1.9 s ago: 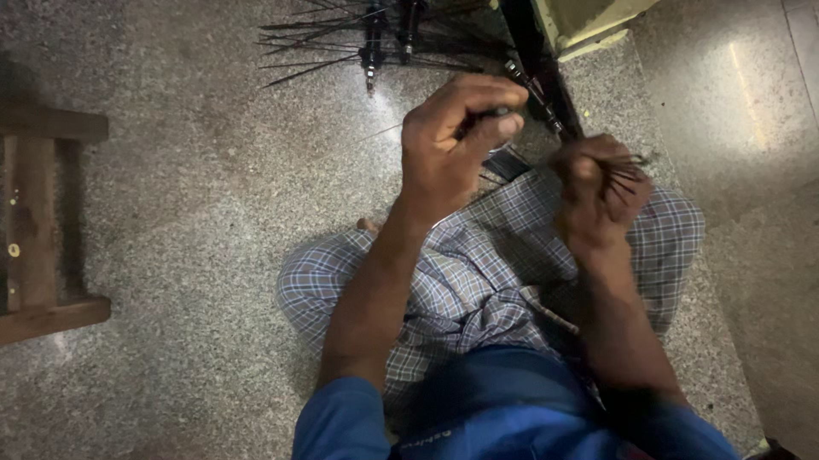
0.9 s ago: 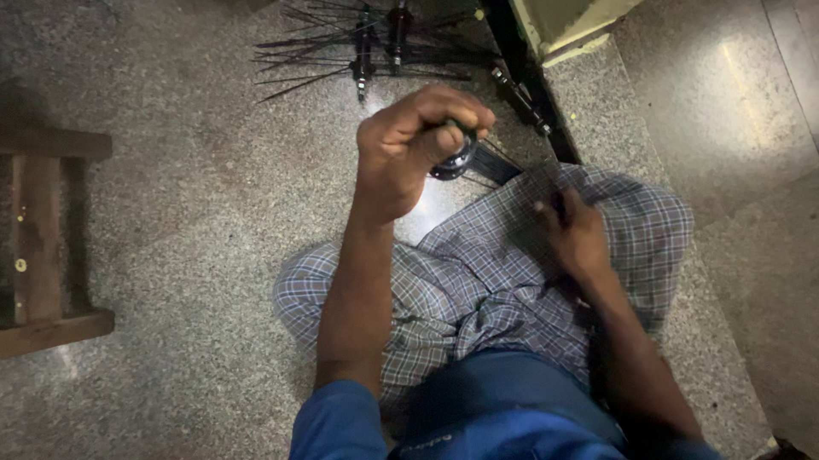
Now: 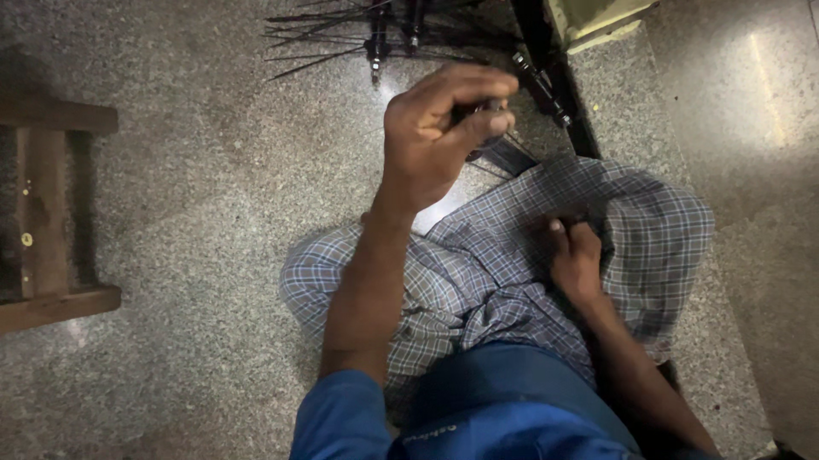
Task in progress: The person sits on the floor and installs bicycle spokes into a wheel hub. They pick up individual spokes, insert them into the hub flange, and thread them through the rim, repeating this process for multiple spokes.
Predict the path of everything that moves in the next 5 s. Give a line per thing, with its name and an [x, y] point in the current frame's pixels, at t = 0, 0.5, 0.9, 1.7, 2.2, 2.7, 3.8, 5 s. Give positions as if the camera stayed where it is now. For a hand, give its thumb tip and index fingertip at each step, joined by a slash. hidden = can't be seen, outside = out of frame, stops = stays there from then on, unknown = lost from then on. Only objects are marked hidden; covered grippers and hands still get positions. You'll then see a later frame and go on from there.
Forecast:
small bunch of black spokes: [563, 224] [541, 222] [622, 167] [667, 168] [571, 92] [582, 110] [709, 94] [692, 142]
left hand: [508, 113]/[507, 97] [517, 120]/[508, 105] [518, 118]/[505, 104] [519, 114]/[505, 106] [519, 124]/[507, 115] [521, 124]/[515, 113] stops
right hand: [552, 217]/[555, 224] [534, 232]/[537, 232] [583, 182]/[593, 199] [637, 151]/[609, 134] [544, 101]/[555, 113] [567, 110]/[560, 126] [663, 88]/[618, 99] [662, 129]/[613, 115]

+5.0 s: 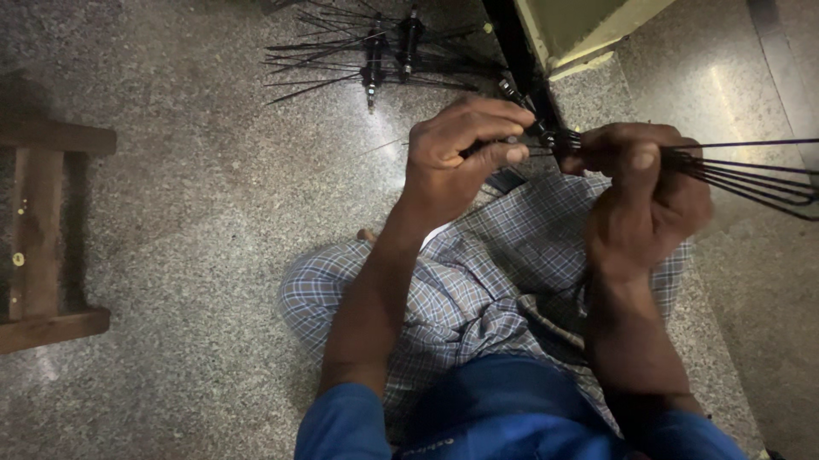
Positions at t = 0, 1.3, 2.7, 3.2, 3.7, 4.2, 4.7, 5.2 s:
small bunch of black spokes: [681, 161] [670, 130] [550, 109] [650, 104] [648, 106] [641, 115] [740, 78] [746, 77]
right hand: [655, 150]/[609, 138] [636, 124]/[599, 131] [537, 135]/[564, 146] [610, 97]/[593, 137] [617, 100]/[591, 135] [604, 120]/[588, 151] [731, 79]/[681, 105] [722, 84]/[681, 106]

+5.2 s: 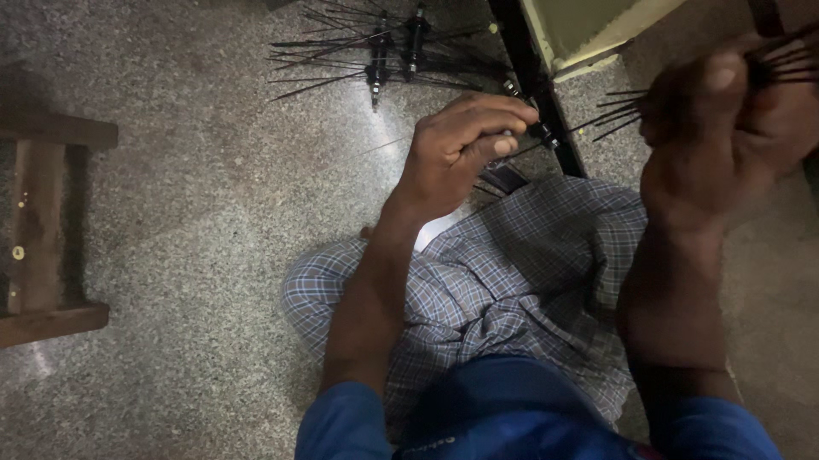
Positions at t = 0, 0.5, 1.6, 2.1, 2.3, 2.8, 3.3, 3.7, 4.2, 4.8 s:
black bicycle wheel hub: [496, 147] [500, 146] [491, 141] [490, 140] [490, 140] [474, 140] [482, 138] [494, 145] stops
small bunch of black spokes: [749, 73] [549, 95] [680, 146] [671, 129] [663, 120] [542, 97] [592, 203] [629, 191] [656, 185] [645, 137]
left hand: [512, 140]/[522, 132] [509, 130]/[524, 121] [517, 146]/[514, 132] [515, 145]/[514, 131] [515, 145]/[514, 130] [503, 132]/[506, 123] [514, 143]/[505, 133] [517, 142]/[518, 128] stops
right hand: [724, 80]/[683, 102] [548, 130]/[569, 136] [640, 134]/[603, 130] [631, 120]/[591, 119] [621, 111]/[582, 118] [534, 132]/[557, 133] [578, 212]/[584, 215] [588, 198]/[577, 200] [598, 164]/[575, 155] [567, 131]/[553, 148]

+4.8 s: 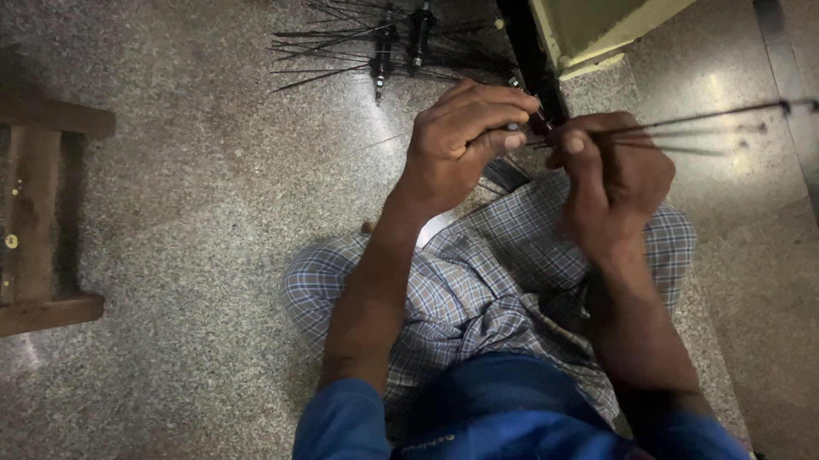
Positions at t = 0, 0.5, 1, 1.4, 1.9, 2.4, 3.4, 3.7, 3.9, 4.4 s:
black bicycle wheel hub: [500, 135] [500, 140] [506, 143] [505, 142] [504, 143] [513, 145] [508, 138] [512, 118] [511, 115] [518, 115]
small bunch of black spokes: [653, 132] [665, 106] [664, 128] [638, 125] [670, 111] [670, 146] hidden hidden hidden hidden
left hand: [525, 138]/[524, 121] [516, 130]/[523, 117] [521, 140]/[527, 124] [525, 139]/[533, 127] [517, 126]/[530, 112] [523, 140]/[530, 125] [516, 127]/[527, 111] [512, 115]/[522, 99] [513, 115]/[523, 94] [525, 116]/[529, 97]
right hand: [574, 124]/[560, 141] [609, 110]/[572, 128] [601, 120]/[566, 124] [566, 125]/[558, 143] [613, 115]/[574, 129] [602, 137]/[565, 139] [570, 122]/[563, 105] [514, 150]/[509, 139] [515, 148]/[509, 137] [507, 149]/[500, 138]

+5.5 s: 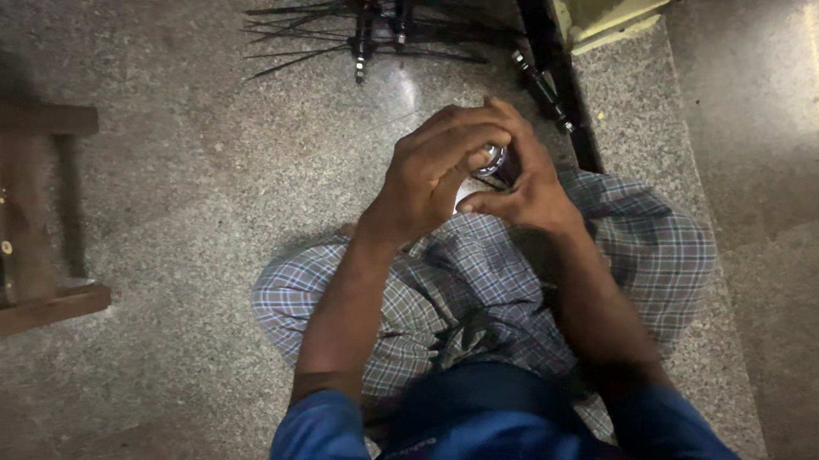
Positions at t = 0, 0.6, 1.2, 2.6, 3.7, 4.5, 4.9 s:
black bicycle wheel hub: [488, 158] [485, 174] [475, 170] [535, 223] [444, 162] [409, 135] [392, 146]
left hand: [486, 155]/[500, 136] [489, 163]/[503, 156] [461, 160]/[486, 149] [512, 107]/[457, 129] [454, 151]/[460, 129] [396, 118]/[405, 118] [388, 118]/[381, 117]
right hand: [463, 210]/[490, 104] [464, 218]/[465, 143] [485, 194]/[480, 154] [550, 243]/[543, 184] [436, 136]/[425, 110] [489, 156]/[505, 126] [475, 158]/[481, 142]

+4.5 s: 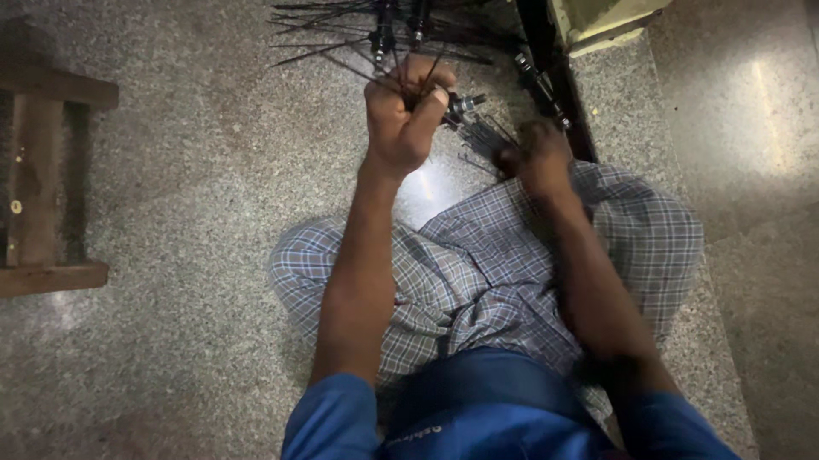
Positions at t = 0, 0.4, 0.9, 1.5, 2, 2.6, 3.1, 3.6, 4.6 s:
black bicycle wheel hub: [448, 109] [436, 113] [435, 119] [432, 130] [442, 139] [447, 150] [449, 150] [444, 150] [440, 154]
large bunch of black spokes: hidden hidden hidden hidden [580, 155] [523, 148] [526, 145] [517, 138] [516, 127]
left hand: [437, 92]/[446, 91] [436, 86]/[428, 86] [369, 90]/[381, 93] [347, 93]/[384, 112] [377, 82]/[395, 103] [391, 91]/[408, 112] [397, 88]/[416, 110] [390, 88]/[410, 110] [370, 63]/[391, 96]
right hand: [503, 150]/[518, 122] [485, 157]/[490, 142] [520, 116]/[516, 108] [520, 113]/[524, 100] [586, 160]/[590, 147] [521, 154]/[510, 144] [530, 149]/[517, 138] [515, 137]/[507, 132] [509, 128]/[490, 119]

